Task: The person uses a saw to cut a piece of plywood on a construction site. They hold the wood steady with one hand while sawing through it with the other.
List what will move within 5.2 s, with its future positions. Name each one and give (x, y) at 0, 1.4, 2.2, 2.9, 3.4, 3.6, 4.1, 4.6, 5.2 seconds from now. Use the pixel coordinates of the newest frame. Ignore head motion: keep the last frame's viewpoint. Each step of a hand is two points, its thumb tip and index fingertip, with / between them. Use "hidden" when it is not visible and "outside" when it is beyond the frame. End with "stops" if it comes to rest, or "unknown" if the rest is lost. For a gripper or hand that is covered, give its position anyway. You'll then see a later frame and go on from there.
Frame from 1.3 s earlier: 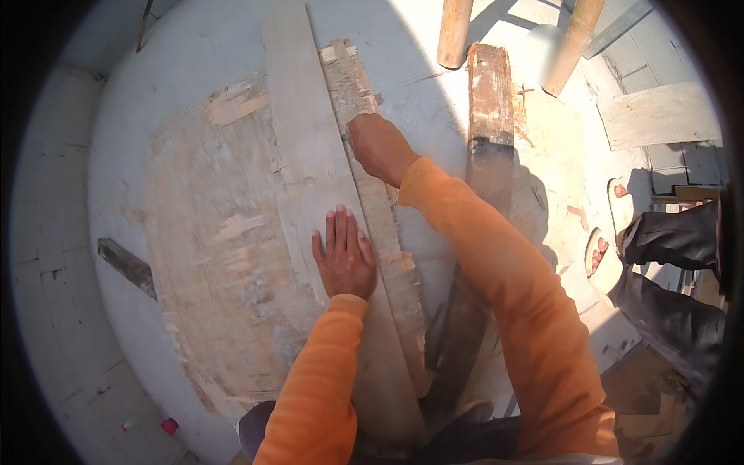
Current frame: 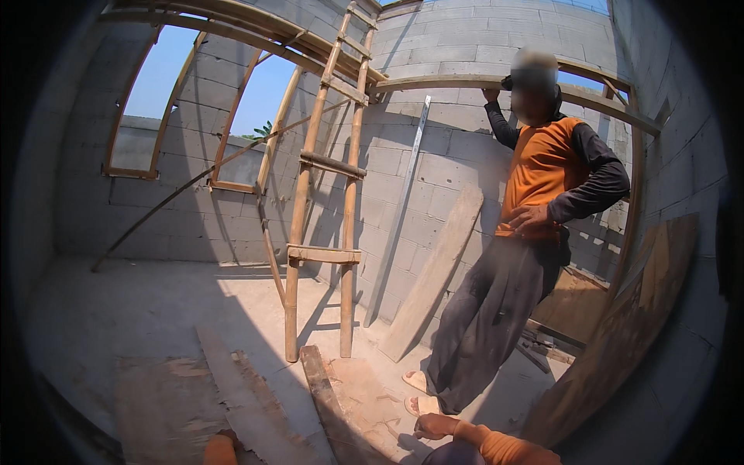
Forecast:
large worn plywood sheet: (180, 413) (180, 413) (180, 413) (180, 413) (180, 413) (180, 413) (180, 413) (180, 413) (222, 448)
long pale plywood strip: (246, 401) (246, 401) (246, 401) (261, 438) (292, 426) (310, 419) (332, 407) (340, 414) (348, 406)
left hand: (243, 442)/(231, 437) (243, 434)/(233, 429) (234, 430)/(221, 422) outside (288, 440)/(289, 450) (306, 432)/(310, 439) outside outside outside
right hand: (416, 436)/(407, 432) outside outside outside (334, 447)/(339, 463) (355, 433)/(363, 444) (368, 424)/(377, 437) (368, 420)/(377, 432) (408, 422)/(422, 429)

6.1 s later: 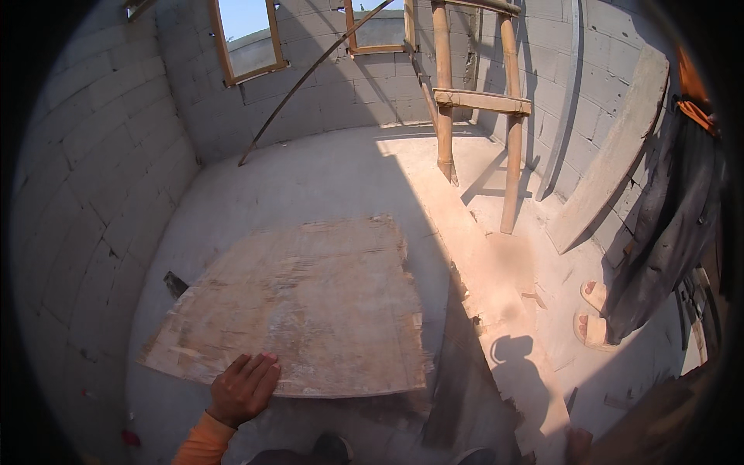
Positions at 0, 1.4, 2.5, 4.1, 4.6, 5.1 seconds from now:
large worn plywood sheet: (305, 308) (306, 256) (248, 169) hidden hidden (239, 159)
long pale plywood strip: (491, 300) (531, 304) (479, 285) (574, 270) (544, 292) (534, 286)
left hand: (269, 374)/(274, 369) (228, 294)/(234, 284) (159, 243)/(150, 222) unknown
right hand: (571, 431)/(569, 441) (561, 457)/(562, 446) (558, 431)/(556, 438) (594, 332)/(593, 352) (558, 292)/(565, 295) (463, 381)/(471, 373)

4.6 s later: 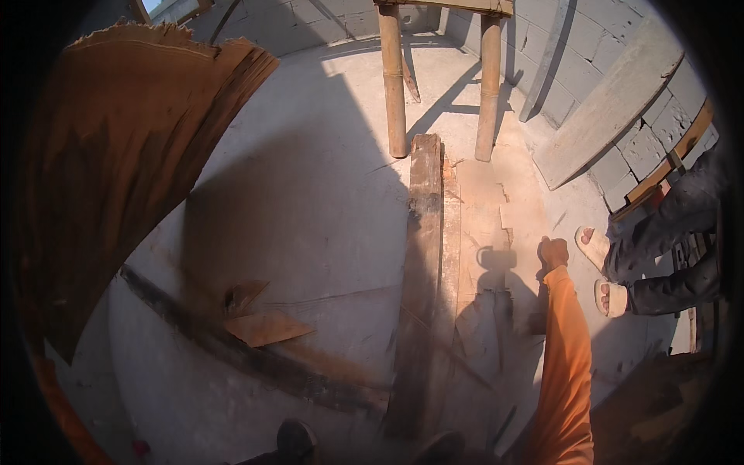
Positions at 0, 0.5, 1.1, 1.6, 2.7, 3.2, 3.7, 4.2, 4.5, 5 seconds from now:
large worn plywood sheet: hidden (91, 167) (73, 178) (70, 185) (76, 216) (63, 216) (75, 228) (69, 224) (56, 241) (59, 221)
brown wooden beam: (420, 285) (420, 285) (433, 278) (436, 297) (459, 312) (379, 257) (377, 221) (374, 228) stops
blackened wooden beam: (244, 355) (244, 355) (244, 355) (244, 355) (244, 355) (244, 355) (244, 355) (217, 344) (215, 347) (187, 328)
right hand: (542, 238)/(551, 241) (424, 358)/(436, 342) (405, 352)/(427, 339) (423, 333)/(422, 332) (521, 394)/(504, 388) (386, 307)/(393, 292) (397, 288)/(414, 253) (346, 396)/(342, 368) (354, 399)/(351, 372) (264, 372)/(266, 341)

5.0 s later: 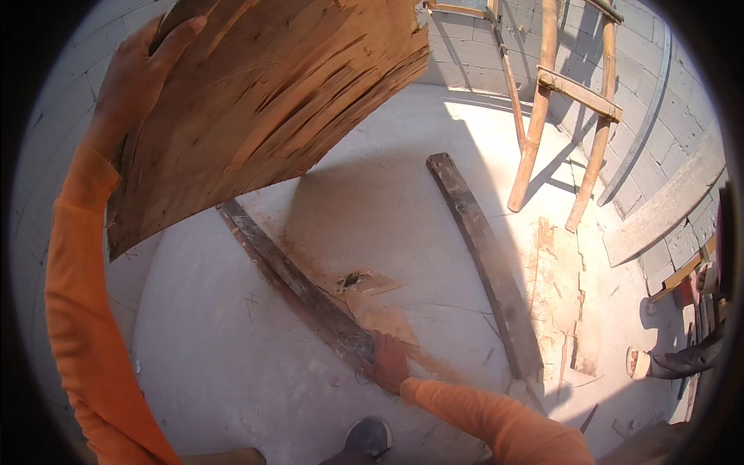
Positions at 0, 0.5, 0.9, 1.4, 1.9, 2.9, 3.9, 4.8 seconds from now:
large worn plywood sheet: (262, 105) (320, 79) (313, 65) (320, 78) (319, 82) (438, 242) (440, 264) (456, 268)
brown wooden beam: (488, 265) (488, 265) (487, 263) (480, 276) (476, 278) (472, 336) (438, 419) (445, 399)
blackened wooden beam: (305, 296) (274, 223) stops
left hand: (200, 27)/(192, 27) (219, 38)/(210, 38) (204, 56)/(193, 62) (200, 68)/(193, 72) (197, 70)/(189, 73) (384, 355)/(386, 333) (355, 365)/(370, 348) (403, 363)/(424, 346)
right hand: (363, 363)/(379, 334) (485, 320)/(505, 303) (509, 344)/(527, 338) (462, 357)/(490, 348) (441, 347)/(487, 334) (446, 373)/(465, 353) (423, 399)/(441, 365) (419, 369)/(421, 354)

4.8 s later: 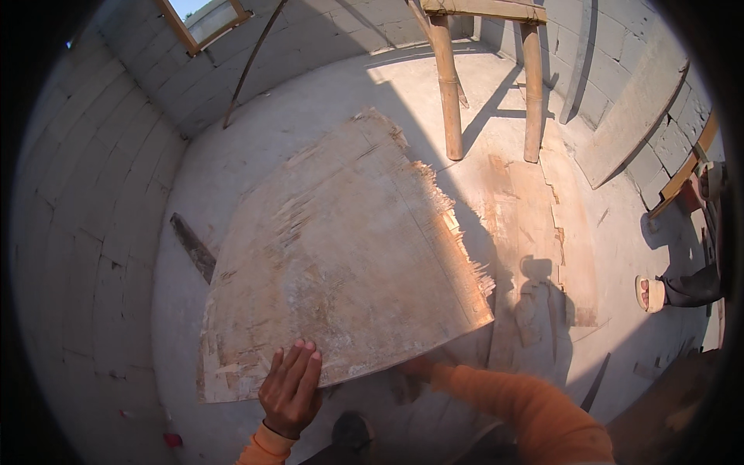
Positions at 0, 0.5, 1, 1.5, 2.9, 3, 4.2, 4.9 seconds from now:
left hand: (306, 372)/(316, 353) (357, 389)/(361, 378) (374, 391)/(379, 374) (248, 363)/(253, 377) (244, 364)/(256, 374) (244, 365)/(255, 374) (270, 343)/(260, 338) (395, 372)/(387, 317)
right hand: (381, 358)/(382, 341) (441, 339)/(443, 326) (438, 267)/(452, 268) (447, 266)/(451, 274) (456, 273)/(459, 289) (455, 272)/(458, 288) (448, 285)/(448, 295) (597, 412)/(594, 415)

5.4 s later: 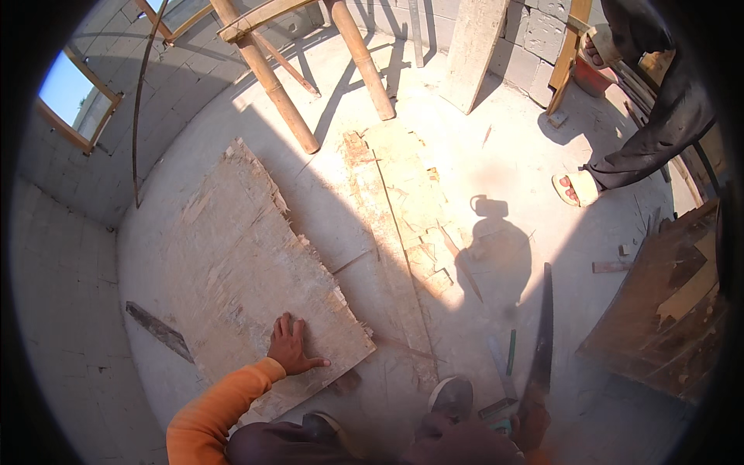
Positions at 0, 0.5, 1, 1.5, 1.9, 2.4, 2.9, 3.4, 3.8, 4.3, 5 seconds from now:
hand saw: (541, 355) (434, 313) (236, 215) (242, 200) (251, 200) (247, 201) (218, 170) (219, 182) stops
left hand: (325, 365)/(295, 323) (326, 342)/(314, 323) (248, 256)/(238, 249) (242, 236)/(232, 229) (232, 218)/(230, 223) (230, 178)/(228, 170) stops
right hand: (514, 417)/(527, 410) (539, 372)/(550, 364) (357, 264)/(365, 260) (273, 252)/(276, 244) (285, 258)/(288, 256) (286, 267)/(290, 263) (240, 207)/(246, 197) (234, 205)/(235, 190) stops

